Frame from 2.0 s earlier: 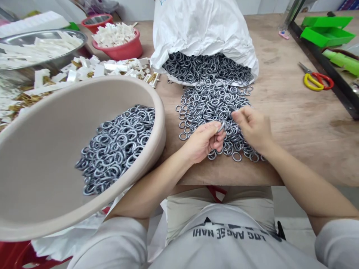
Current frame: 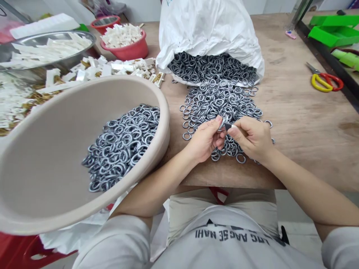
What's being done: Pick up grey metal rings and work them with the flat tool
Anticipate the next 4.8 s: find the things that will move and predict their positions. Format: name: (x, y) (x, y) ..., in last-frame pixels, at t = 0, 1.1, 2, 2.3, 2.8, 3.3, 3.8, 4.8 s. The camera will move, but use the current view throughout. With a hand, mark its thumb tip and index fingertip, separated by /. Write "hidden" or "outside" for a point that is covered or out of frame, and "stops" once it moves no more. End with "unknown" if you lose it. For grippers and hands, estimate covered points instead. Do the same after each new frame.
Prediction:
flat blade tool with cream handle: (231, 126) (232, 125) (272, 111) (260, 117) (234, 128) (246, 119) (245, 121) hidden
small bunch of grey metal rings: (222, 125) (223, 126) (218, 129) (208, 125) (219, 128) (218, 130) (221, 135) (228, 147)
left hand: (225, 114)/(222, 130) (228, 119)/(224, 132) (225, 122)/(219, 128) (214, 111)/(212, 124) (220, 112)/(223, 125) (223, 116)/(224, 123) (233, 124)/(234, 131) (234, 128)/(228, 143)
right hand: (228, 130)/(235, 137) (229, 125)/(239, 133) (258, 119)/(265, 118) unknown

